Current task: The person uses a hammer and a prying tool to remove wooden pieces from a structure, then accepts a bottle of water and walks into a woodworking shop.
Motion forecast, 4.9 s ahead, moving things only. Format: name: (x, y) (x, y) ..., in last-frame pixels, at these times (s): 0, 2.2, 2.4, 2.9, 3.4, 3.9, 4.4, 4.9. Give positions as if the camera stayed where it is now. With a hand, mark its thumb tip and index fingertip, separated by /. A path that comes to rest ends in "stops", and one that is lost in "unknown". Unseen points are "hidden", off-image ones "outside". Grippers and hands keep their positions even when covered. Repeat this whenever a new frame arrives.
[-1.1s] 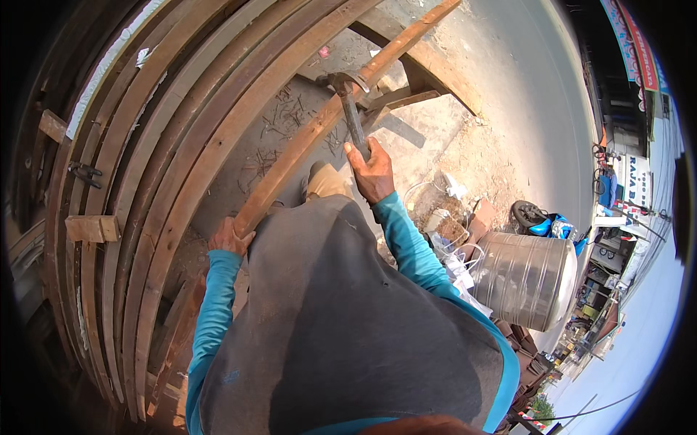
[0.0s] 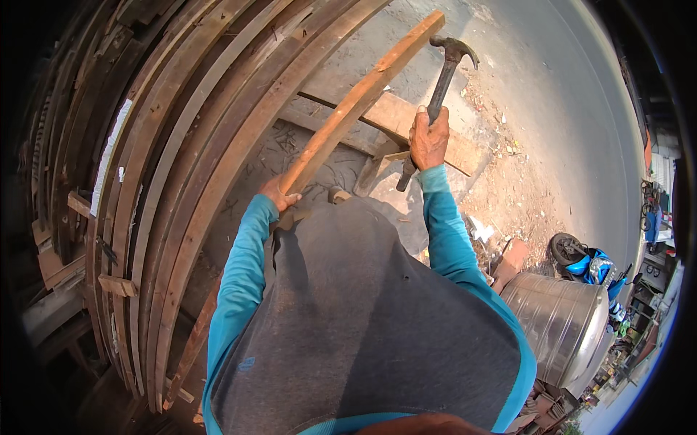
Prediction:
claw hammer: (438, 100) (415, 118) (422, 134) (415, 117) (390, 135) (382, 142) (385, 142) (382, 175)
long narrow wooden plank: (292, 183) (295, 187) (306, 186) (309, 190) (293, 211) (293, 212) (293, 209) (290, 220)
left hand: (301, 198)/(292, 178) (298, 204)/(286, 180) (303, 216)/(297, 177) (306, 218)/(302, 175) (286, 245)/(279, 205) (288, 245)/(281, 204) (287, 242)/(284, 203) (294, 239)/(277, 205)
right hand: (420, 112)/(425, 115) (405, 123)/(409, 127) (414, 141)/(419, 145) (407, 138)/(417, 137) (388, 160)/(397, 155) (391, 165)/(399, 159) (389, 165)/(399, 162) (377, 186)/(383, 170)

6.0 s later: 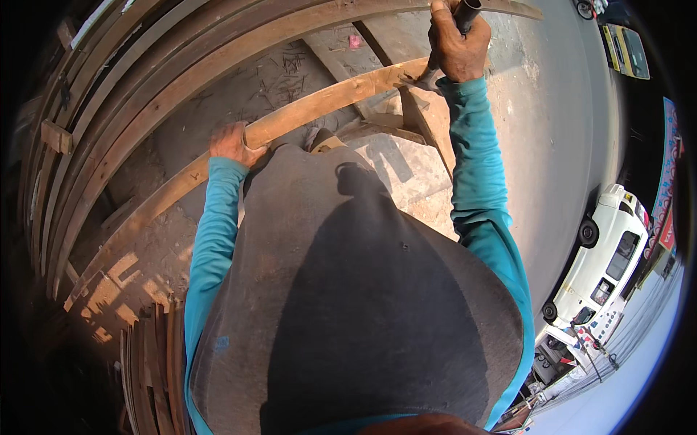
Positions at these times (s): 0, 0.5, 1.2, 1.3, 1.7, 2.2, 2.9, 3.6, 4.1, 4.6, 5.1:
claw hammer: (444, 46) (403, 29) (463, 44) (456, 43) (423, 55) (402, 63) (134, 184) (203, 128) (216, 155) (311, 148) (372, 63)
long narrow wooden plank: (270, 126) (271, 132) (275, 129) (276, 125) (253, 140) (217, 163) (191, 175) (195, 176) (196, 173) (212, 132) (229, 116)
left hand: (263, 146)/(243, 125) (263, 151)/(245, 132) (265, 153)/(245, 126) (281, 140)/(260, 105) (330, 111)/(331, 100) (186, 205)/(160, 180) (194, 187)/(182, 169) (201, 170)/(183, 145) (215, 184)/(191, 140) (181, 165)/(181, 142) (194, 149)/(180, 125)
right hand: (433, 10)/(437, 23) outside (512, 4)/(502, 13) (508, 2)/(495, 12) (481, 5)/(462, 20) (432, 15)/(429, 31) (105, 162)/(119, 165) (200, 47)/(215, 79) (196, 96)/(216, 109) (350, 78)/(352, 101) outside/(393, 19)

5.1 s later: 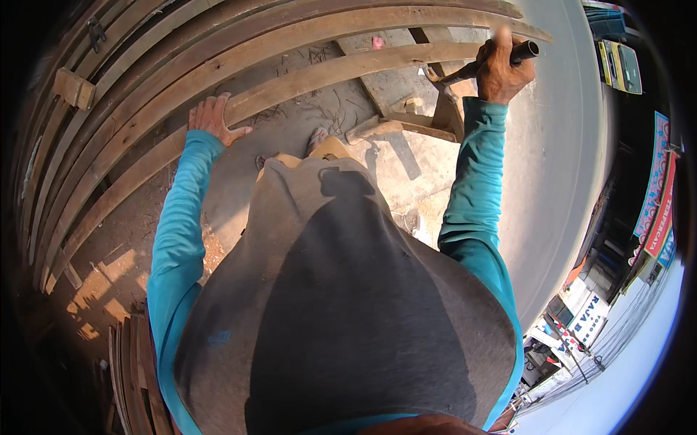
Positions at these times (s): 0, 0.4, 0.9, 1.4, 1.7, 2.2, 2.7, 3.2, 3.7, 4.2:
claw hammer: (474, 69) (455, 54) (483, 63) (487, 66) (486, 65) (491, 60) (456, 90) (307, 138) (230, 140) (192, 126)
long narrow wooden plank: (261, 98) (254, 107) (255, 106) (230, 111) (235, 105) (257, 101) (225, 99) (225, 99) (225, 99) (189, 139)
left hand: (242, 121)/(227, 95) (229, 131)/(216, 103) (224, 137)/(211, 110) (233, 129)/(218, 103) (238, 128)/(223, 102) (229, 129)/(215, 107) (303, 118)/(292, 81) (272, 171)/(257, 145) (140, 230)/(125, 227) (106, 226)/(91, 205)
right hand: (502, 30)/(493, 42) (459, 35)/(459, 43) (518, 61)/(504, 65) (549, 66)/(537, 66) (550, 62)/(538, 62) (551, 55)/(537, 53) (533, 86)/(515, 83) (350, 95)/(345, 102) (223, 98)/(234, 107) (175, 98)/(194, 106)

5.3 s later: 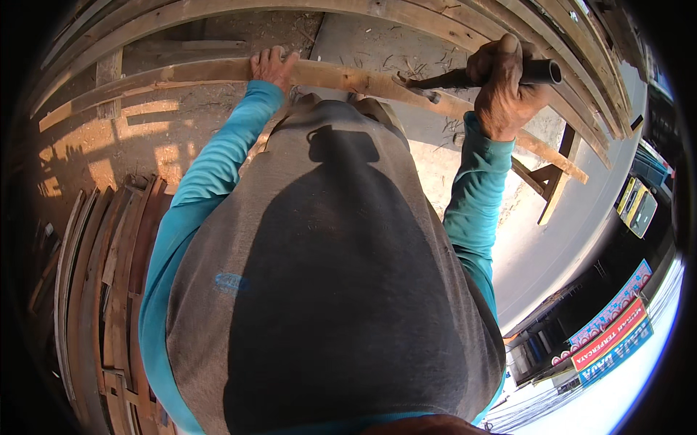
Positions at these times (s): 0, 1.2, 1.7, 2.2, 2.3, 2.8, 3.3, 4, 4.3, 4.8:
claw hammer: (470, 77) (426, 59) (468, 83) (454, 70) (431, 83) (476, 96) (485, 91) (511, 171) (531, 165) (412, 61)
long narrow wooden plank: (327, 75) (327, 74) (330, 73) (307, 64) (325, 68) (333, 68) (333, 71) (344, 75) (334, 76) (332, 74)
left hand: (289, 81)/(297, 51) (304, 85)/(301, 55) (308, 85)/(305, 54) (298, 85)/(292, 56) (310, 88)/(305, 57) (313, 87)/(309, 62) (319, 85)/(314, 60) (311, 90)/(315, 52) (308, 91)/(310, 60) (312, 84)/(319, 61)
right hand: (508, 40)/(495, 55) (470, 9)/(466, 33) (516, 47)/(503, 62) (496, 39)/(490, 57) (481, 47)/(476, 63) (537, 78)/(524, 90) (532, 59)/(521, 72) (556, 210)/(545, 202) (574, 169)/(558, 171) (393, 10)/(401, 24)

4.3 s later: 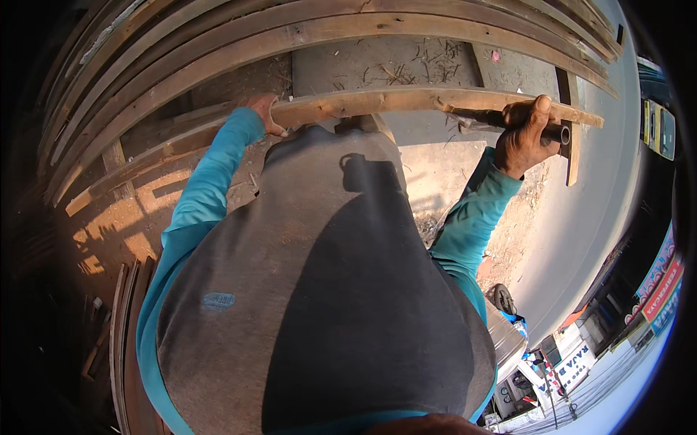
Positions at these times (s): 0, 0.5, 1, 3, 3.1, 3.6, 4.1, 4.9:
claw hammer: (499, 120) (329, 69) (341, 52) (398, 75) (376, 68) (298, 85) (380, 77) (387, 90)
long narrow wooden plank: (321, 107) (300, 111) (291, 115) (337, 111) (329, 108) (315, 108) stops
left hand: (281, 132)/(275, 104) (284, 124)/(282, 102) (283, 128)/(288, 107) (297, 130)/(296, 105) (296, 120)/(294, 96) (290, 124)/(284, 103) (293, 125)/(288, 102) (288, 130)/(284, 109)
right hand: (548, 101)/(533, 112) (261, 47)/(279, 53) outside/(297, 18) (417, 21)/(408, 45) (381, 10)/(377, 33) (291, 46)/(312, 46) (400, 19)/(400, 48) (419, 39)/(408, 60)

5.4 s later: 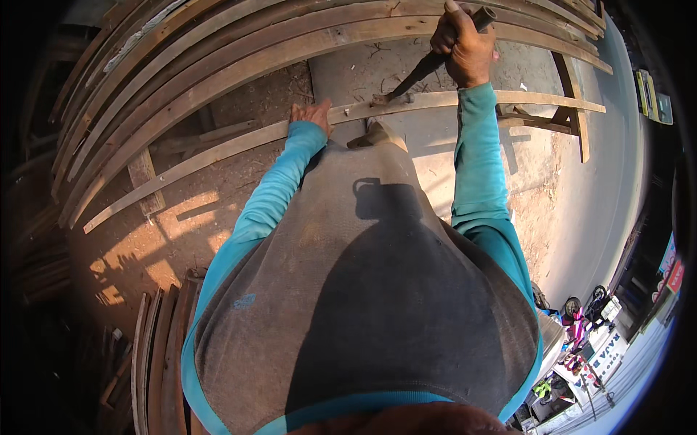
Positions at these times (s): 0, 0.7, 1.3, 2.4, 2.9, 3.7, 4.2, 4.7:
claw hammer: (430, 62) (447, 58) (482, 83) (412, 8) (412, 8) hidden hidden hidden
long narrow wooden plank: (343, 113) (351, 108) (378, 103) (366, 119) (349, 119) (342, 109) stops
black metal pincers: hidden hidden hidden hidden outside (375, 114) (381, 125) (373, 124)
left hand: (329, 126)/(326, 107) (337, 119)/(332, 102) (377, 91)/(374, 59) (328, 134)/(310, 112) (325, 138)/(312, 115) (322, 122)/(321, 96) (315, 125)/(316, 97) (315, 127)/(319, 97)
right hand: (451, 6)/(448, 23) (480, 6)/(477, 21) (549, 74)/(535, 76) outside outside (412, 160)/(393, 151) (401, 156)/(371, 151) (393, 154)/(366, 146)

